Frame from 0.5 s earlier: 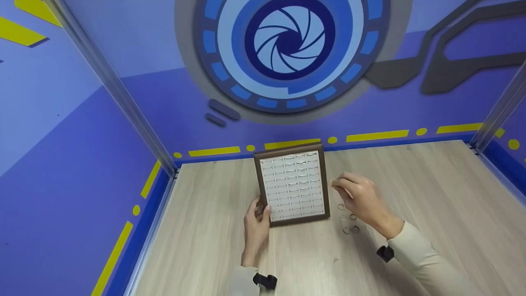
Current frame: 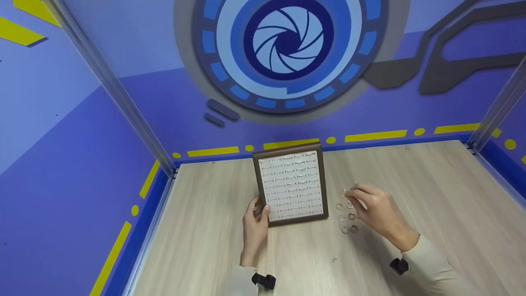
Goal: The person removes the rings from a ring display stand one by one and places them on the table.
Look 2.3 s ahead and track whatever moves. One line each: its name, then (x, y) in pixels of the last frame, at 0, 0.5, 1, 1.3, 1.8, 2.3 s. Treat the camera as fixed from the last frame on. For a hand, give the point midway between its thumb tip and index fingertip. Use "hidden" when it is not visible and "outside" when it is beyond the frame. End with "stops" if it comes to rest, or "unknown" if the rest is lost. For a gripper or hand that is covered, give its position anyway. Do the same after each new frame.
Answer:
small gold ring: (345, 192) (355, 207) (361, 223) (363, 225) stops
right hand: (348, 200) (359, 214) (366, 228) stops

